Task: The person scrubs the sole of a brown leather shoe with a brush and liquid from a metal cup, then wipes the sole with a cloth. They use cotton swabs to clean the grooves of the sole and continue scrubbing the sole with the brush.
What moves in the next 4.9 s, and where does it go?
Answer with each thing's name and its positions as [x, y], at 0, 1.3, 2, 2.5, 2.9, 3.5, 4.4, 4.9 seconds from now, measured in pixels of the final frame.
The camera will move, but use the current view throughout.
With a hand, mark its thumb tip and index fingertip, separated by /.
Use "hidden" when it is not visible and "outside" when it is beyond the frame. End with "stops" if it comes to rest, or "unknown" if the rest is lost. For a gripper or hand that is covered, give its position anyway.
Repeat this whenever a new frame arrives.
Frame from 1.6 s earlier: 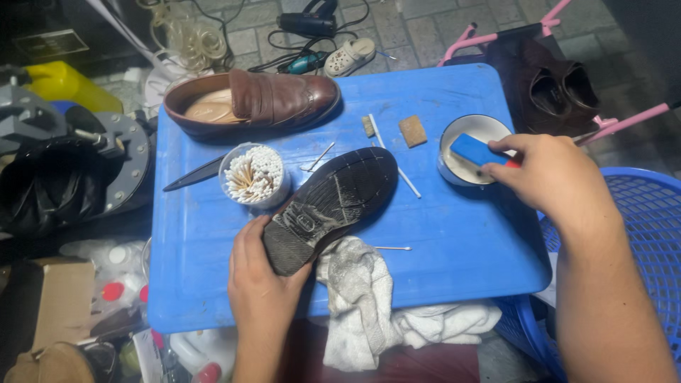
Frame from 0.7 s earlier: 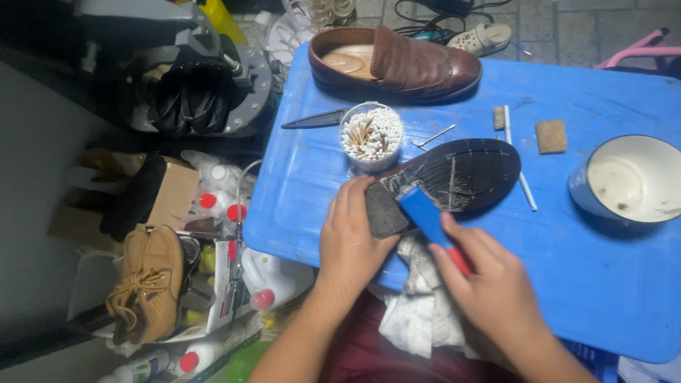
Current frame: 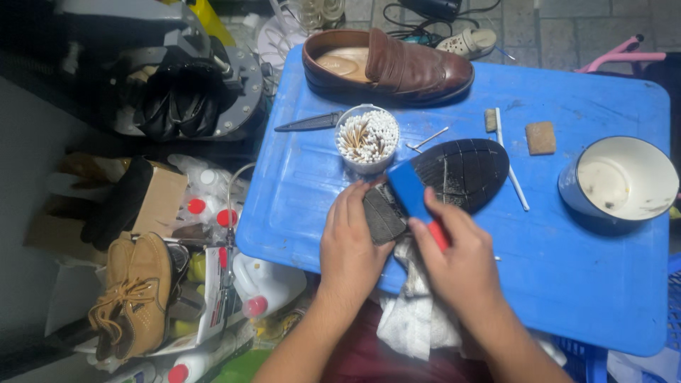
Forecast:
blue and red scrub brush: [419, 206] [417, 216] [428, 237] [411, 211] [439, 235] [438, 228] [425, 218] [408, 198]
clear tub of cotton swabs: [367, 138] [367, 138] [367, 138] [367, 138] [367, 138] [287, 145] stops
left hand: [394, 239]/[363, 184] [395, 239]/[367, 184] [395, 241]/[362, 184] [396, 239]/[365, 185] [372, 164]/[317, 101] [315, 161]/[232, 121] [401, 223]/[369, 172] [394, 229]/[368, 177]
right hand: [415, 229]/[428, 201] [416, 234]/[429, 202] [423, 256]/[434, 226] [409, 232]/[420, 201] [435, 251]/[448, 227] [433, 246]/[448, 217] [424, 239]/[433, 212] [408, 221]/[417, 190]

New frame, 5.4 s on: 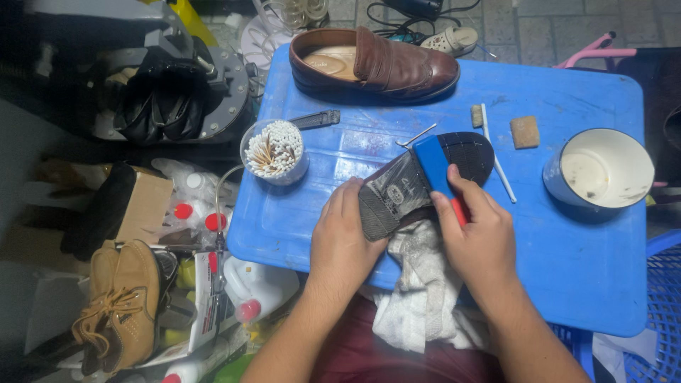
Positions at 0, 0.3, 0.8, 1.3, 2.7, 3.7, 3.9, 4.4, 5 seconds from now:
brown leather shoe with black treaded sole: [424, 183] [425, 185] [426, 183] [423, 184] [422, 185] [408, 186] [408, 186] [408, 186] [436, 177]
blue and red scrub brush: [443, 181] [431, 202] [419, 233] [418, 233] [497, 180] [490, 187] [497, 183] [500, 185] [632, 182]
left hand: [385, 237]/[357, 181] [386, 236]/[357, 181] [387, 234]/[359, 181] [386, 234]/[357, 181] [387, 237]/[360, 182] [472, 345]/[484, 288] unknown
right hand: [435, 200]/[448, 174] [432, 217]/[443, 191] [415, 251]/[425, 220] [416, 256]/[426, 225] [492, 192]/[504, 175] [480, 200]/[500, 176] [486, 197]/[506, 173] [488, 202]/[509, 177] [626, 196]/[641, 173]

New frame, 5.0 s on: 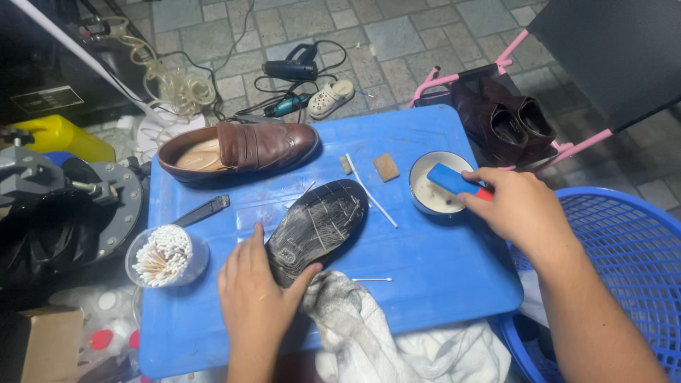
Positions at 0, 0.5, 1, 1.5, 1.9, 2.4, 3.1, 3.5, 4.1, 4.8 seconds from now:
brown leather shoe with black treaded sole: [315, 229] [321, 227] [307, 230] [301, 235] [301, 234] [301, 235] [302, 237] [292, 242] [295, 238] [295, 234]
blue and red scrub brush: [464, 186] [453, 173] [392, 214] [333, 231] [352, 216] [369, 205] [345, 220] [324, 226] [266, 259] [261, 254]
left hand: [317, 265]/[257, 224] [312, 269]/[270, 231] [298, 273]/[258, 235] [296, 276]/[254, 240] [295, 276]/[252, 239] [294, 275]/[253, 239] [297, 279]/[252, 237] [274, 301]/[231, 258] stops
right hand: [462, 199]/[469, 176] [453, 191]/[459, 168] [389, 235]/[395, 205] [336, 239]/[342, 214] [342, 233]/[348, 210] [366, 216]/[374, 198] [339, 233]/[346, 211] [327, 244]/[330, 220] [279, 274]/[274, 248] [273, 273]/[267, 246]

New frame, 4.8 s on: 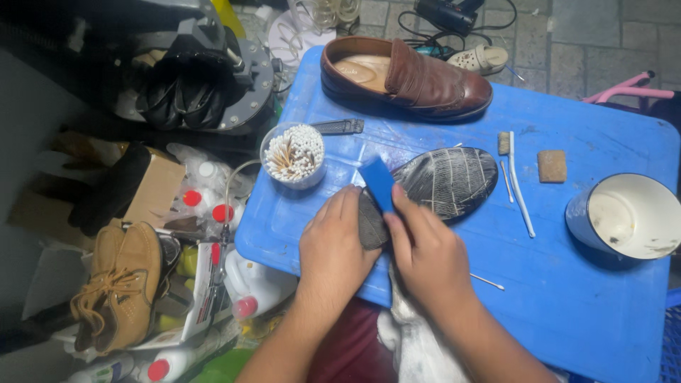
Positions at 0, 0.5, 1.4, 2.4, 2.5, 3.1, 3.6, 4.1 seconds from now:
blue and red scrub brush: [386, 198] [384, 213] [415, 253] [407, 237] [416, 256] [450, 179] [429, 197] [391, 208]
right hand: [391, 221]/[395, 192] [386, 236]/[395, 203] [413, 272]/[422, 240] [404, 263]/[412, 230] [411, 274]/[419, 243] [439, 202]/[453, 175] [425, 214]/[436, 187] [390, 232]/[398, 201]

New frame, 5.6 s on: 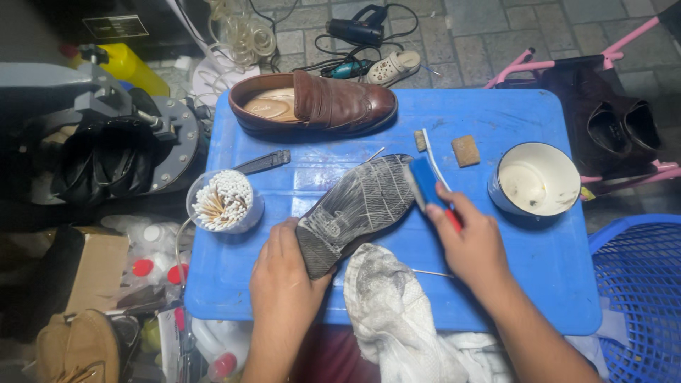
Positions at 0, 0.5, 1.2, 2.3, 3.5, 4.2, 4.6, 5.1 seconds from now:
blue and red scrub brush: [434, 194] [428, 188] [365, 206] [329, 273] [435, 174] [438, 178] [410, 185] [383, 200]
stained white cloth: [394, 314] [394, 314] [394, 314] [394, 314] [394, 314] [394, 314] [394, 314] [397, 300]
left hand: [332, 264]/[295, 218] [330, 265]/[293, 218] [330, 265]/[294, 218] [324, 266]/[292, 221] [330, 269]/[296, 221] [328, 268]/[294, 223] [329, 265]/[293, 220] [331, 273]/[278, 209]
right hand: [432, 209]/[440, 189] [427, 204]/[432, 185] [377, 225]/[384, 197] [363, 284]/[362, 251] [435, 188]/[445, 172] [442, 204]/[446, 174] [425, 229]/[427, 206] [432, 262]/[419, 252]

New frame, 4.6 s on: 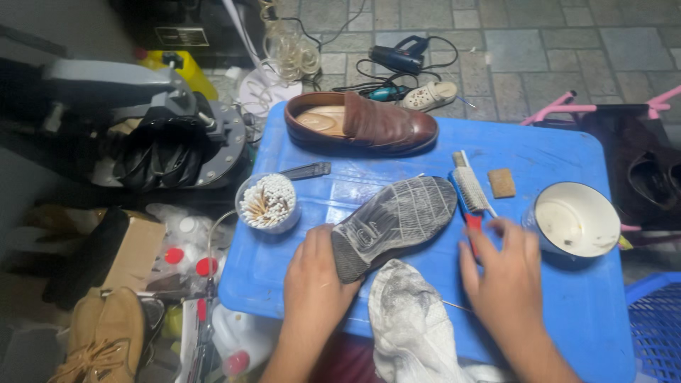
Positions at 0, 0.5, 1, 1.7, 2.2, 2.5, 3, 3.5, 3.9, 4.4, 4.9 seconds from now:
brown leather shoe with black treaded sole: [394, 224] [390, 225] [397, 224] [398, 224] [386, 229] [382, 226] [387, 229] [389, 233] [387, 231] [382, 235] [381, 233]
blue and red scrub brush: [469, 204] [458, 213] stops
stained white cloth: [413, 324] [427, 317] [365, 326] [360, 303] [403, 305] [399, 292] [405, 294] [370, 307] [387, 314] [393, 299] [419, 289]
left hand: [360, 274]/[332, 226] [360, 282]/[321, 213] [359, 290]/[336, 219] [367, 283]/[300, 209] [362, 283]/[304, 204] [365, 289]/[351, 221] [357, 284]/[318, 222] [355, 286]/[328, 227] [352, 286]/[329, 224] [352, 288]/[331, 225] [352, 282]/[329, 226]
right hand: [459, 252]/[464, 231] [459, 288]/[446, 276] [352, 228]/[350, 222] [354, 264]/[336, 236] [425, 275]/[427, 248] [433, 263]/[430, 237] [451, 231]/[457, 218] [374, 262]/[353, 233] [377, 277]/[361, 239] [390, 243]/[379, 200] [407, 220]/[419, 184]

